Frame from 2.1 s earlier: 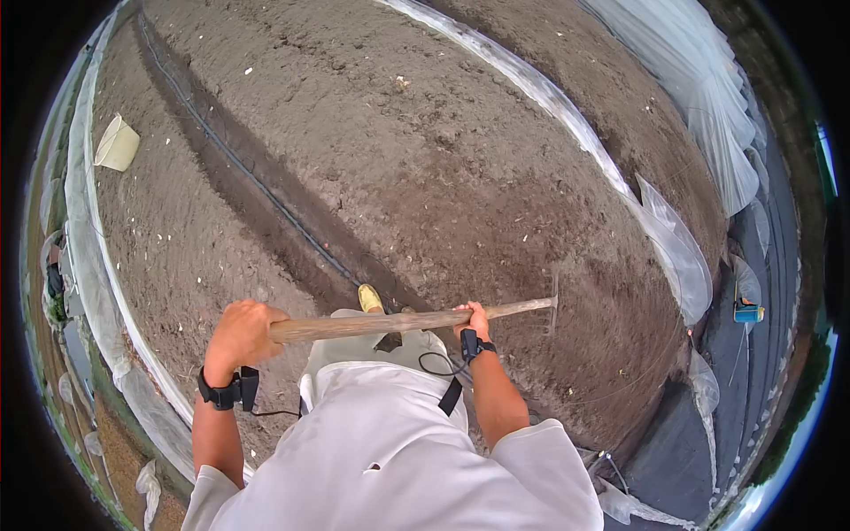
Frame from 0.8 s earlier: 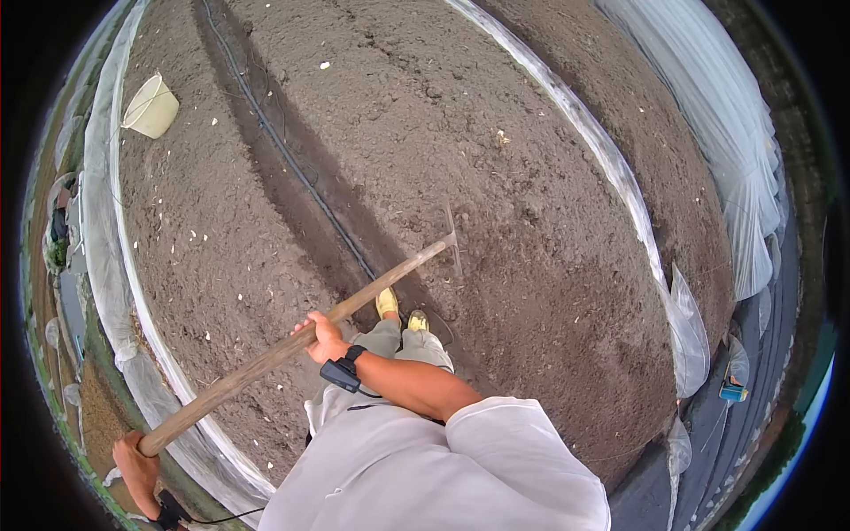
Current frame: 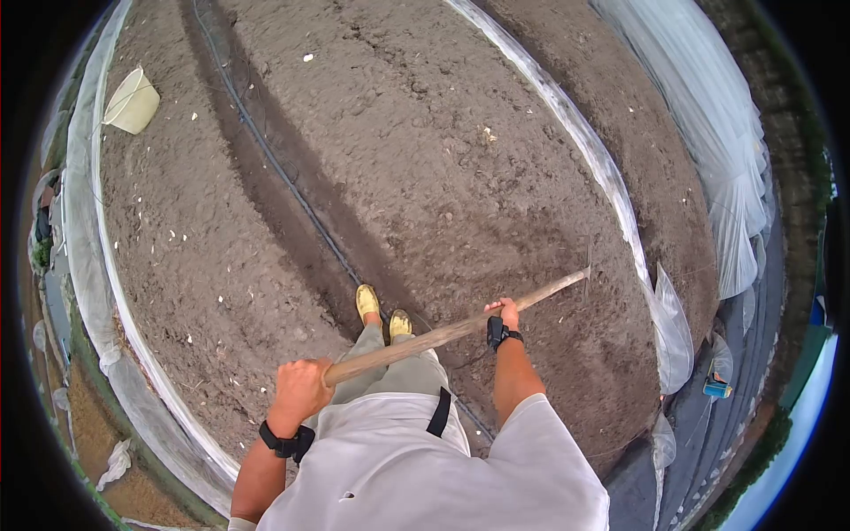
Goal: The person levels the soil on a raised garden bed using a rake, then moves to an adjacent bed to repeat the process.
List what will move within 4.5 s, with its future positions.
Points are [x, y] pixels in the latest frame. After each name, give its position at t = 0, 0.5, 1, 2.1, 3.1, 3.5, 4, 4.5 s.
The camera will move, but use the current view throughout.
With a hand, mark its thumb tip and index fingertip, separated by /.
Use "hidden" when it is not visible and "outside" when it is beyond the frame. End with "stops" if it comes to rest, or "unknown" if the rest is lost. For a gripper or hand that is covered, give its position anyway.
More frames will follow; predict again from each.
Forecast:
wooden-handled rake: [458, 329] [351, 286] [500, 385] [210, 215] [271, 169] [370, 209] [359, 263] [278, 53]
left hand: [323, 383]/[323, 375] [143, 439]/[133, 416] [412, 370]/[418, 359] [62, 312]/[62, 306] [84, 210]/[89, 198] [179, 158]/[191, 149] [247, 113]/[254, 114] outside
right hand: [498, 298]/[498, 303] [343, 264]/[344, 269] [520, 378]/[519, 383] [221, 211]/[222, 215] [302, 176]/[303, 180] [402, 225]/[400, 229] [401, 311]/[399, 313] [321, 95]/[317, 97]

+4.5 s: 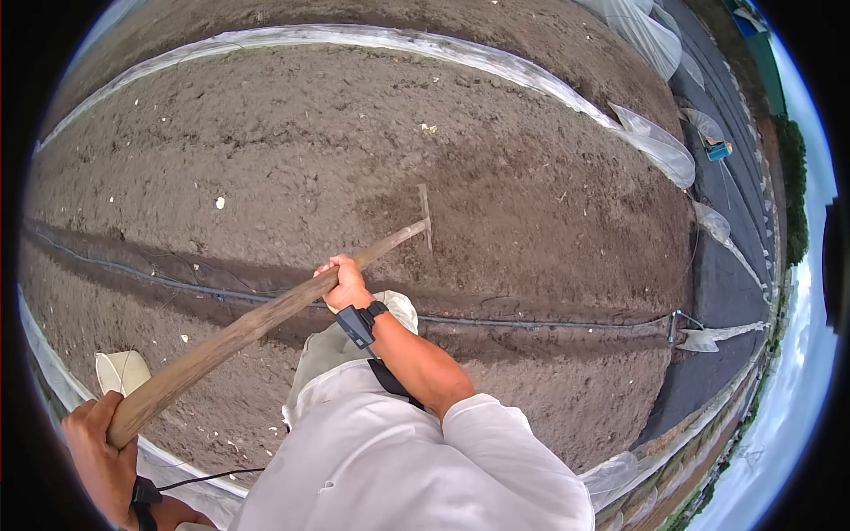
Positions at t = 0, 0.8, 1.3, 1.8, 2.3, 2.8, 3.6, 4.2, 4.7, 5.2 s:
wooden-handled rake: [305, 292] [238, 330] [387, 271] [376, 325] [143, 277] [189, 349] [165, 282] [308, 301] [130, 276] [136, 289]
left hand: [131, 438]/[121, 414] [172, 526]/[157, 509] [265, 396]/[258, 379] [200, 328]/[209, 318] [89, 432]/[82, 423] [145, 488]/[141, 484] [92, 419]/[88, 406] [162, 319]/[166, 309] [40, 309]/[40, 299] [110, 423]/[107, 422]
right hand: [336, 259]/[337, 265] [245, 310]/[247, 313] [408, 242]/[408, 246] [425, 315]/[425, 316] [182, 241]/[184, 247] [195, 337]/[197, 339] [194, 262]/[195, 265] [390, 285]/[387, 289] [195, 266]/[195, 268] [143, 272]/[143, 275]

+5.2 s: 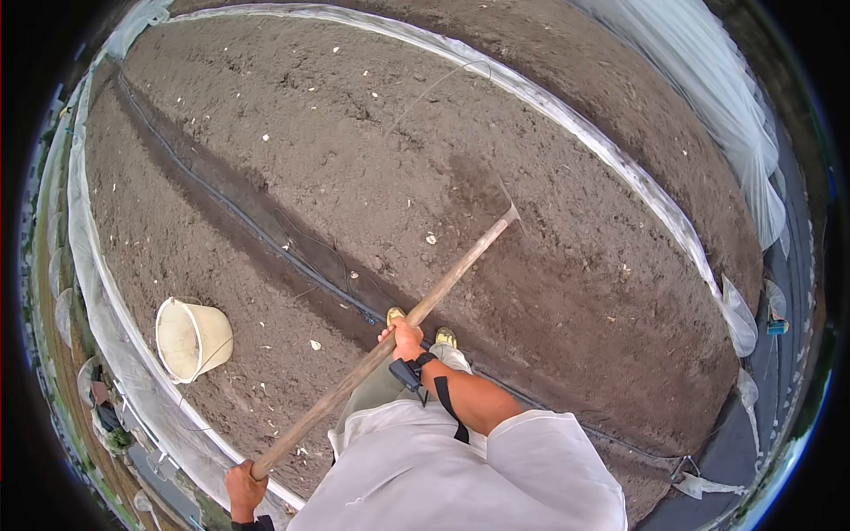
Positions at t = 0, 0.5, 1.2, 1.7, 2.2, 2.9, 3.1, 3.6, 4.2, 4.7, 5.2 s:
wooden-handled rake: [389, 344] [410, 358] [414, 327] [526, 352] [409, 337] [251, 328] [279, 343] [398, 248] [312, 285] [413, 327] [190, 241]
left hand: [262, 477]/[255, 474] [284, 471]/[282, 465] [285, 449]/[275, 434] [383, 392]/[384, 382] [225, 298]/[235, 292] [131, 436]/[129, 431] [167, 449]/[164, 442] [272, 332]/[271, 328] [140, 359]/[140, 345] [251, 299]/[261, 292] [81, 305]/[82, 294]
right hand: [392, 318]/[395, 325] [399, 350]/[399, 354] [424, 299]/[424, 302] [537, 335]/[536, 340] [440, 334]/[441, 339] [253, 316]/[255, 321] [278, 333]/[279, 336] [442, 219]/[443, 224] [332, 271]/[334, 275] [471, 329]/[472, 332] [250, 229]/[250, 233]

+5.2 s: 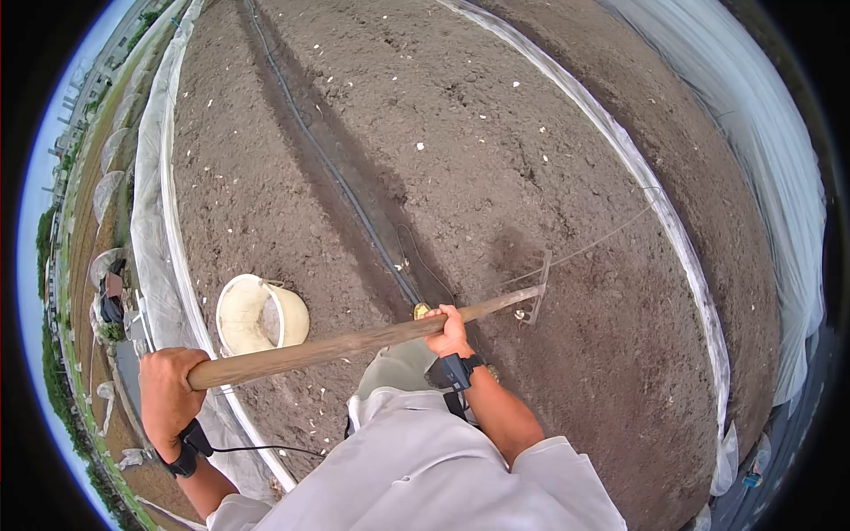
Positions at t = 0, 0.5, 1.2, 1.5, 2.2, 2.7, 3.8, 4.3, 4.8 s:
wooden-handled rake: [405, 331] [453, 316] [396, 180] [424, 228] [375, 152] [411, 141] hidden [443, 176] [364, 89]
left hand: [204, 381]/[207, 367] [287, 273]/[297, 267] [226, 87]/[240, 77] [276, 151]/[278, 145] [220, 124]/[227, 114] [303, 29]/[314, 26] unknown
right hand: [443, 305]/[444, 312] [512, 323]/[511, 329] [438, 215]/[433, 221] [452, 222]/[444, 227] [386, 142]/[384, 143] [440, 167]/[437, 167] unknown

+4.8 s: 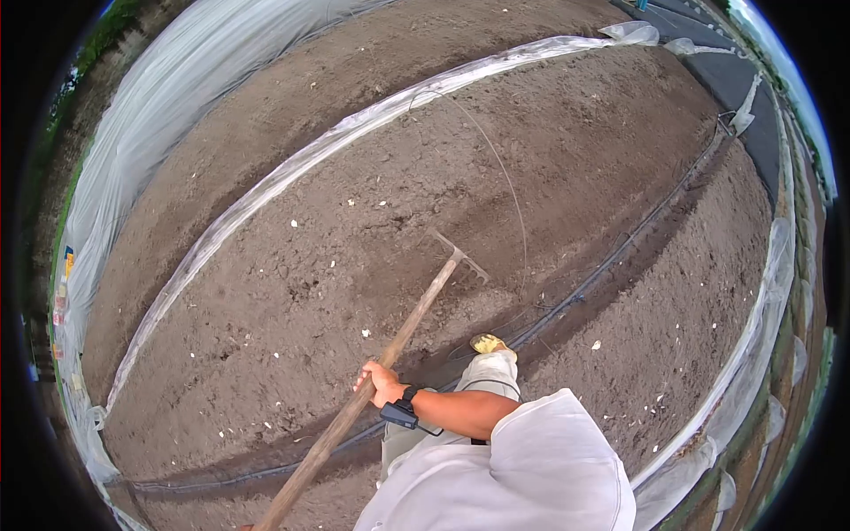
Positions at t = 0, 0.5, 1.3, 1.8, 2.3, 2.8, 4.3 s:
wooden-handled rake: [365, 392] [414, 406] [360, 416] [353, 395] [346, 378] hidden [266, 422]
left hand: outside/[253, 530] [251, 463]/[254, 453] [258, 499]/[251, 487] unknown
right hand: [363, 367]/[366, 371] [440, 375]/[441, 381] [390, 378]/[392, 384] unknown

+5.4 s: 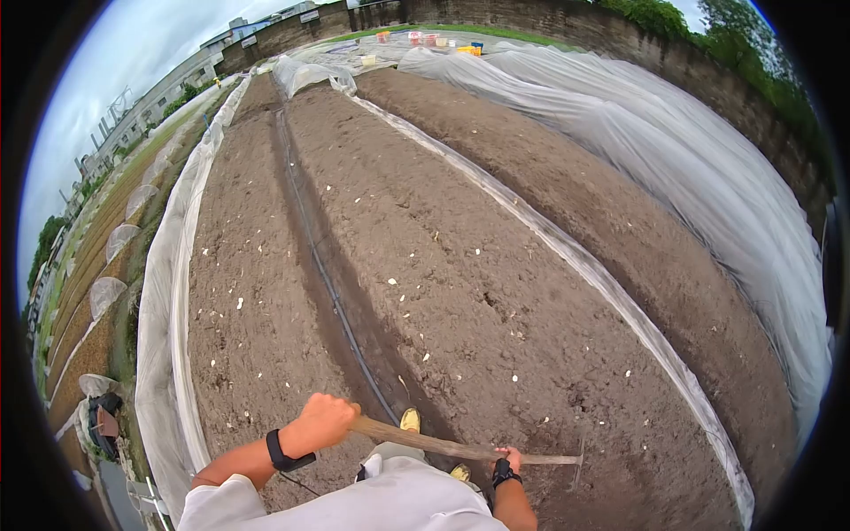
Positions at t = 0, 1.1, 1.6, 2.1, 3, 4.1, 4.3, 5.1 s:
wooden-handled rake: [474, 453] [520, 440] [433, 421] [488, 441] hidden [418, 353] [372, 382] [490, 388]
left hand: [347, 428]/[349, 416] [383, 392]/[394, 382] [287, 387]/[285, 378] [344, 433]/[343, 424] unknown
right hand: [510, 448]/[509, 450] [520, 428]/[518, 434] [439, 413]/[434, 412] [500, 430]/[498, 433] unknown

